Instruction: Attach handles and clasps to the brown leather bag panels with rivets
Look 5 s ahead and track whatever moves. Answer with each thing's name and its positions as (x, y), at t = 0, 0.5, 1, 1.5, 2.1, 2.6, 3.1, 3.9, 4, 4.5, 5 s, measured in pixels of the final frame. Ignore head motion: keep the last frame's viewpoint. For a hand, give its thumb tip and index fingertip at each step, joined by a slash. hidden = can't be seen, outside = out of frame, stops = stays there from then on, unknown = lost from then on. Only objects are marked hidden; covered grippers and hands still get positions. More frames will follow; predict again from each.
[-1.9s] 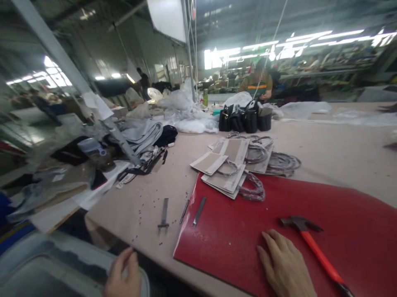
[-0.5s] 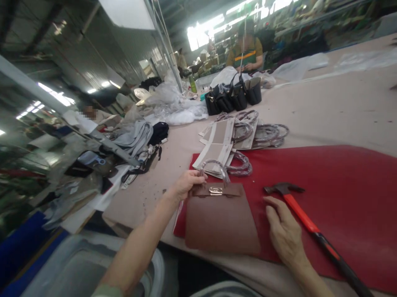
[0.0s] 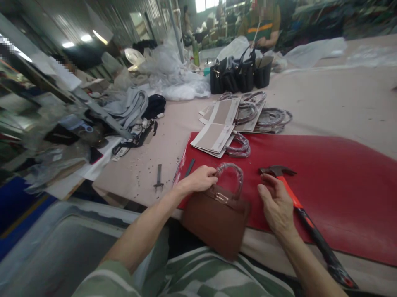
brown leather bag panel with handle: (217, 219) (216, 181) (228, 180) (231, 180) (225, 176) stops
flat black punch: (190, 167) (190, 167) (190, 167) (190, 167) (190, 167) (187, 169) (190, 173) (189, 182) (188, 181) (184, 180) (164, 168)
left hand: (216, 179)/(215, 182) (254, 210)/(261, 205) (252, 225)/(254, 222) (175, 187)/(179, 187) (189, 172)/(187, 173) (192, 170)/(190, 171) (196, 175)/(192, 172) (199, 180)/(194, 180) (199, 180)/(194, 180) (189, 174)/(187, 177) (155, 168)/(153, 170)
right hand: (261, 183)/(263, 175) (255, 185)/(245, 195) (243, 194)/(247, 194) (248, 193)/(252, 191) (230, 197)/(239, 186) (228, 196)/(238, 185) (228, 196)/(237, 185) (241, 196)/(246, 186) (245, 195)/(249, 187) (246, 194)/(251, 187) (246, 191)/(250, 187)

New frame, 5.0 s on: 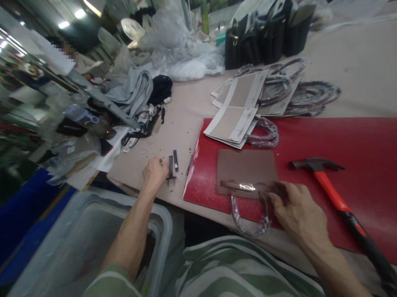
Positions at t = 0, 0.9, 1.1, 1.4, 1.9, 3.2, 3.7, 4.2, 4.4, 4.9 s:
two-pronged steel hole punch: (171, 169) (180, 165) (219, 167) (248, 169) (253, 175) (256, 180) (258, 184) (264, 189) (264, 191) (261, 189)
left hand: (167, 162)/(164, 163) (189, 167)/(184, 168) (229, 170)/(221, 165) (263, 175)/(255, 170) (263, 180)/(260, 176) (264, 186)/(264, 181) (266, 189)/(267, 185) (270, 192)/(273, 189) stops
right hand: (273, 190)/(277, 185) (277, 202)/(282, 196) (278, 203)/(281, 197) (279, 201)/(280, 196) (280, 202)/(274, 199) (278, 204)/(267, 199) (280, 205)/(269, 199) (280, 205)/(270, 200) (280, 204)/(269, 199) (278, 185)/(277, 189)

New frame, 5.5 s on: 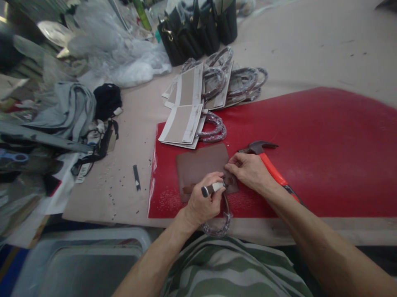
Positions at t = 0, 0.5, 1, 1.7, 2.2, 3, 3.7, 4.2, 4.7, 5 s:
claw hammer with orange and black handle: (283, 183) (283, 183) (283, 183) (283, 183) (283, 183) (283, 183) (283, 183) (283, 183) (281, 183) (293, 204)
two-pronged steel hole punch: (213, 188) (217, 191) (215, 187) (221, 181) (215, 184) (198, 182) (207, 181) (209, 181) (224, 176) (233, 171)
left hand: (222, 187)/(225, 184) (224, 188)/(229, 184) (224, 186)/(228, 183) (225, 184)/(231, 180) (223, 186)/(226, 184) (210, 184)/(209, 179) (216, 184)/(218, 179) (217, 183)/(218, 180) (222, 183)/(227, 180) (224, 182)/(230, 181)
right hand: (227, 164)/(230, 169) (228, 165)/(230, 168) (228, 168)/(229, 170) (229, 169)/(229, 169) (237, 172)/(234, 173) (234, 171)/(232, 171) (235, 171)/(232, 171) (235, 172)/(232, 172) (274, 183)/(276, 180) (273, 191)/(279, 192)

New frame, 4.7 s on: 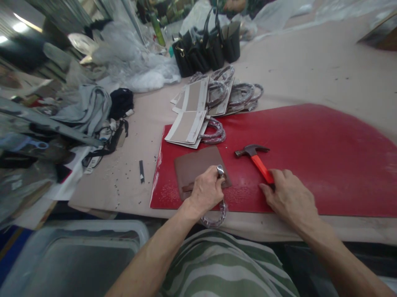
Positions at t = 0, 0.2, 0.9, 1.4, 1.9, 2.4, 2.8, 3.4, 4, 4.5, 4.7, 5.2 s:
claw hammer with orange and black handle: (270, 181) (279, 198) (288, 187) (294, 179) stops
two-pronged steel hole punch: (221, 172) (229, 168) (222, 170) (227, 170) (199, 161) (163, 184) (167, 191) (169, 192) (171, 193) (174, 191) (173, 195) (175, 199)
left hand: (219, 178)/(223, 176) (221, 178)/(226, 177) (220, 178)/(225, 176) (222, 179)/(226, 176) (208, 168)/(210, 165) (171, 184)/(173, 181) (175, 191)/(175, 186) (177, 192)/(178, 187) (178, 191)/(180, 187) (180, 190)/(182, 186) (179, 191)/(181, 187) (180, 193)/(183, 188)
right hand: (264, 181)/(267, 179) (263, 187)/(267, 188) unknown

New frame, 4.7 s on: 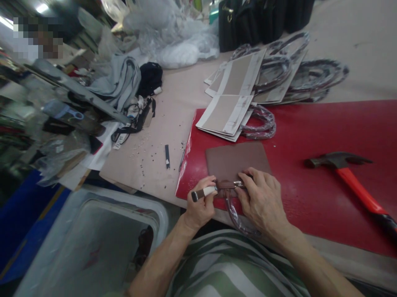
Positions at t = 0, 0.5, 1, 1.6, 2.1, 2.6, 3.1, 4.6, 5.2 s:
two-pronged steel hole punch: (205, 192) (208, 198) (206, 191) (202, 189) (201, 190) (205, 195) (208, 188) (210, 186) (206, 190)
right hand: (240, 185)/(239, 175) (240, 185)/(238, 175) (239, 186)/(238, 176) (280, 184)/(277, 182) (270, 189)/(270, 179) (268, 186)/(270, 178) stops

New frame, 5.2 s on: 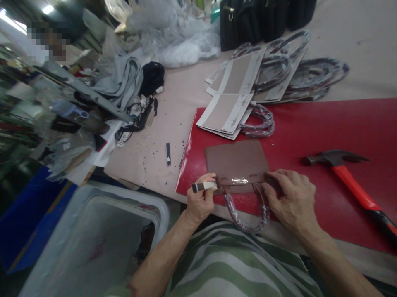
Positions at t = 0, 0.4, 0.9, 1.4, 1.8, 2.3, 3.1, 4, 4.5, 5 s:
claw hammer with orange and black handle: (372, 209) (372, 209) (372, 209) (372, 209) (372, 209) (372, 209) (372, 209) (364, 225) hidden hidden
two-pronged steel hole punch: (205, 186) (210, 182) (210, 183) (210, 183) (208, 183) (210, 187) (211, 178) (218, 174) stops
left hand: (213, 185)/(216, 182) (215, 184)/(219, 181) (216, 184)/(218, 181) (215, 183)/(219, 180) (214, 184)/(218, 181) (214, 186)/(218, 183) (216, 183)/(220, 180) (218, 183)/(223, 180) (217, 183)/(224, 180) (218, 183)/(225, 177)
right hand: (265, 180)/(267, 174) (266, 180)/(267, 174) (265, 180)/(267, 174) (265, 181)/(267, 175) (266, 181)/(267, 175) (266, 181)/(267, 174) (280, 184)/(282, 176) (345, 212)/(351, 215) (316, 233)/(328, 237) unknown

